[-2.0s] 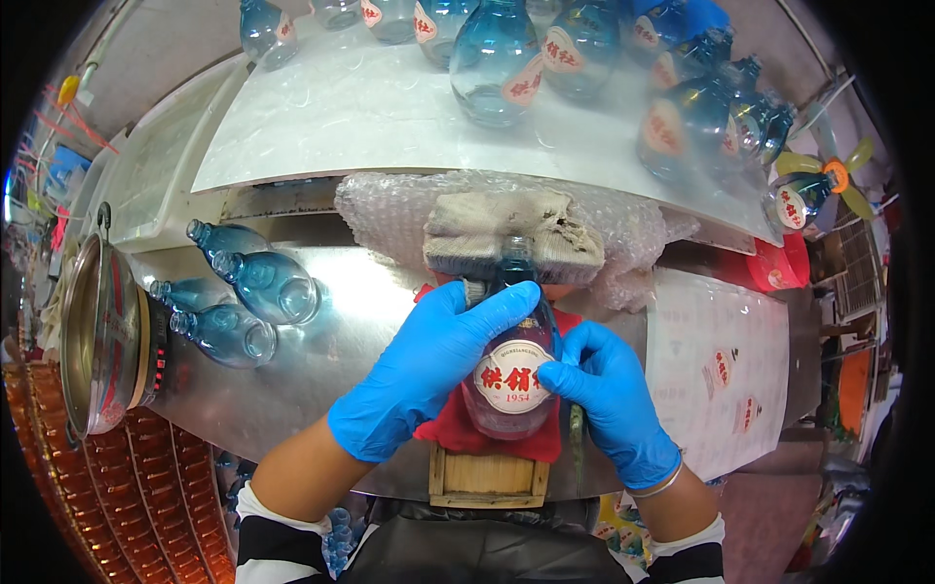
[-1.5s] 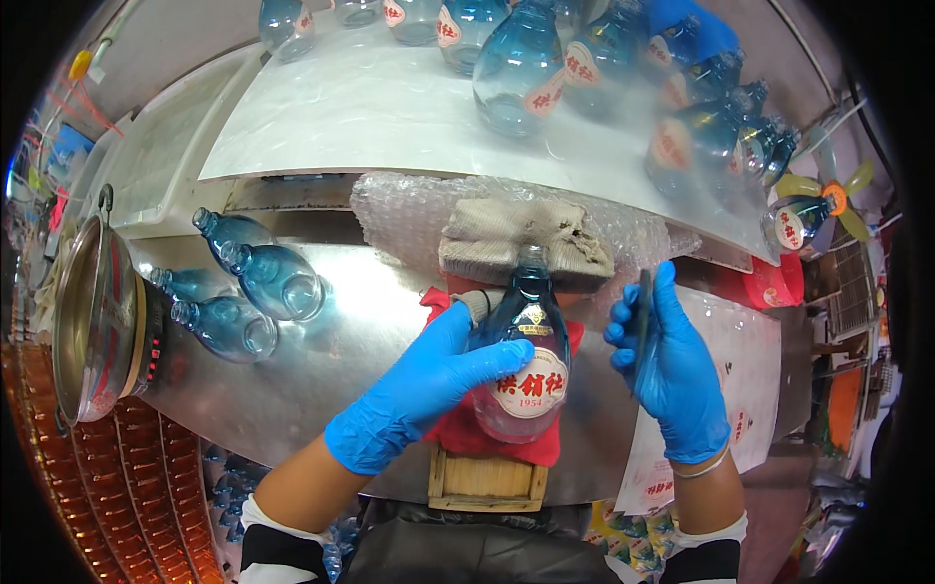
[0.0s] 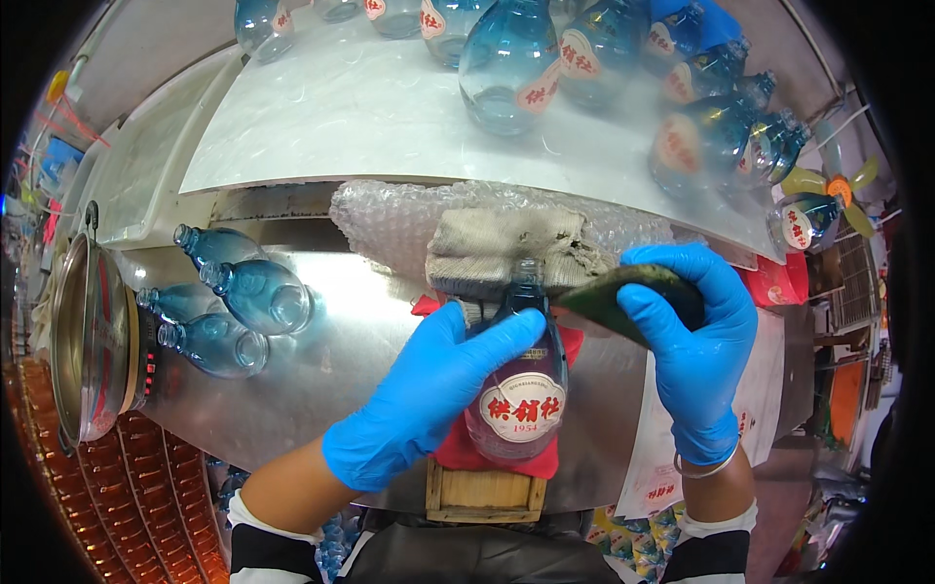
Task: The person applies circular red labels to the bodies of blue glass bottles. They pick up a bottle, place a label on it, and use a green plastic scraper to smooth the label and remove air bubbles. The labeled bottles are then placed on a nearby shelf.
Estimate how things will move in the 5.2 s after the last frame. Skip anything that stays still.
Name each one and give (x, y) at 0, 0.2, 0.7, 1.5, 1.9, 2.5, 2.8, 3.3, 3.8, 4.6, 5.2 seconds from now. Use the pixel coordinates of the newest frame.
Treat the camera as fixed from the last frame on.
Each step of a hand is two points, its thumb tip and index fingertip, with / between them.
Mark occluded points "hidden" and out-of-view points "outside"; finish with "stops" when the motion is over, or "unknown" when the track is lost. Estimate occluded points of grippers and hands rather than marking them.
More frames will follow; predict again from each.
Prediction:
green plastic scraper: (628, 299) (588, 328) (572, 317) (589, 450) (579, 459) (586, 452) (575, 453) (582, 444) (573, 390) (559, 374) (653, 374)
left hand: (528, 309)/(533, 307) (497, 305)/(526, 305) (458, 324)/(507, 315) (495, 400)/(484, 306) (489, 392)/(484, 305) (488, 392)/(479, 310) (479, 387)/(477, 306) (530, 452)/(509, 363) (530, 451)/(489, 363) (536, 456)/(473, 351) (504, 449)/(490, 382)
right hand: (617, 305)/(633, 262) (574, 338)/(586, 295) (549, 341)/(546, 295) (549, 384)/(571, 386) (544, 392)/(567, 391) (558, 380)/(562, 385) (554, 384)/(559, 385) (552, 378)/(552, 386) (591, 371)/(602, 352) (553, 384)/(544, 346) (682, 330)/(658, 341)

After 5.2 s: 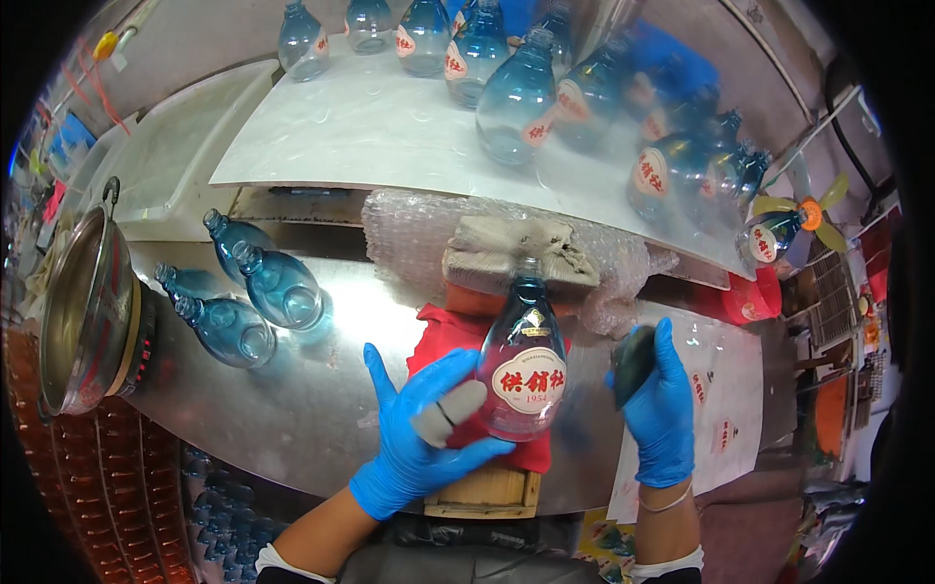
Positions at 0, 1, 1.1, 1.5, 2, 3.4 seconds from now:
blue glass bottle with red label: (523, 359) (510, 354) (514, 353) (504, 354) (514, 355) (533, 360)
green plastic scraper: (633, 365) (593, 417) (590, 425) (559, 431) (572, 441) (596, 419)
left hand: (500, 438)/(488, 372) (524, 445)/(519, 376) (516, 451)/(520, 372) (462, 367)/(455, 329) (479, 369)/(477, 326) (499, 365)/(497, 324)
right hand: (656, 325)/(635, 335) (596, 348)/(575, 378) (591, 354)/(575, 381) (540, 367)/(547, 376) (549, 376)/(554, 381) (587, 439)/(605, 397)

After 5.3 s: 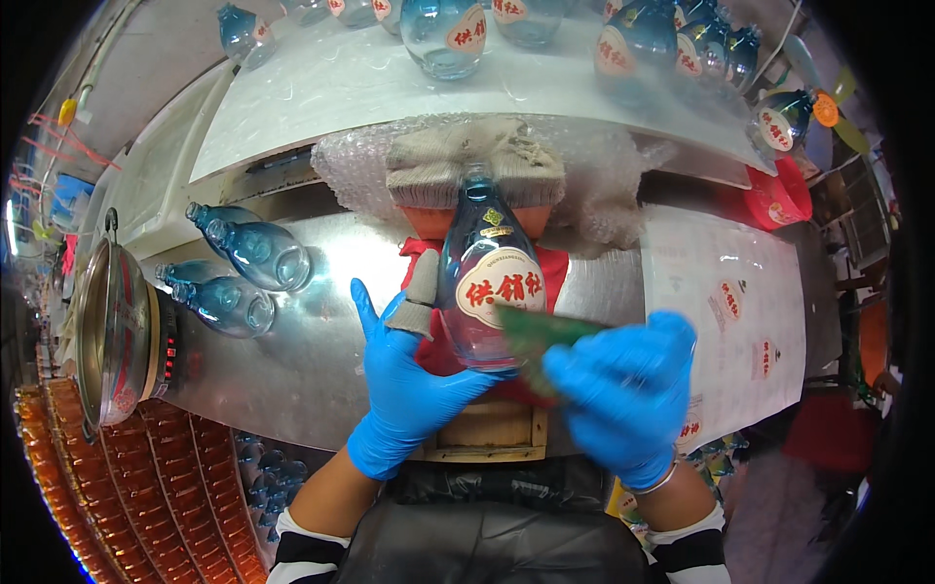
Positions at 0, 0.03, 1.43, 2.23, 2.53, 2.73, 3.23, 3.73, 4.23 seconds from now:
blue glass bottle with red label: (492, 274) (495, 274) (490, 286) (265, 44) (287, 32) (286, 33) (278, 36) stops
green plastic scraper: (544, 345) (535, 363) (600, 311) outside (316, 12) (314, 1) (640, 291) (754, 426) (740, 333)
blue glass bottle: (264, 254) (264, 254) (264, 254) (264, 254) (264, 254) (270, 240) (290, 236) (477, 206) (468, 281)
left hand: (505, 366)/(434, 257) (505, 366)/(433, 258) (444, 254)/(475, 205) (285, 321)/(272, 284) (256, 291)/(205, 251) (264, 229)/(212, 212) (293, 227)/(264, 205) (504, 224)/(444, 128) (523, 348)/(445, 257)
right hand: (560, 387)/(557, 375) (548, 403)/(534, 396) (640, 275)/(608, 276) outside (261, 2)/outside (258, 1)/outside (542, 146)/(518, 154) (772, 370)/(765, 368) (728, 285)/(718, 256)

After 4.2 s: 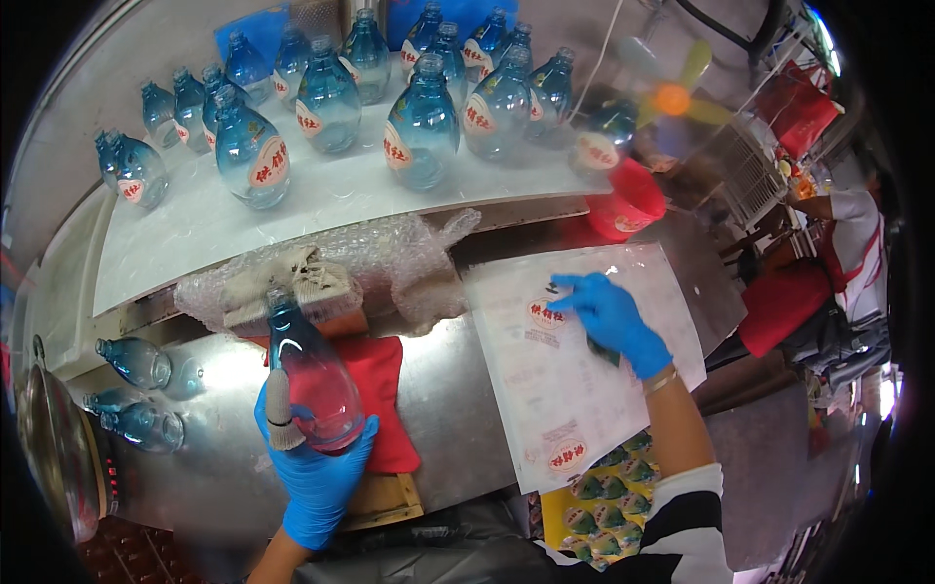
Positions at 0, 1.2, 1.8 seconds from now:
green plastic scraper: (602, 347) (485, 424) (396, 405)
blue glass bottle: (314, 383) (327, 383) (334, 377)
round red and white label: (548, 312) (394, 422) (302, 412)
left hand: (369, 429)/(279, 374) (354, 454)/(271, 351) (334, 444)/(281, 346)
right hand: (577, 309)/(559, 286) (425, 427)/(410, 407) (322, 401)/(281, 344)

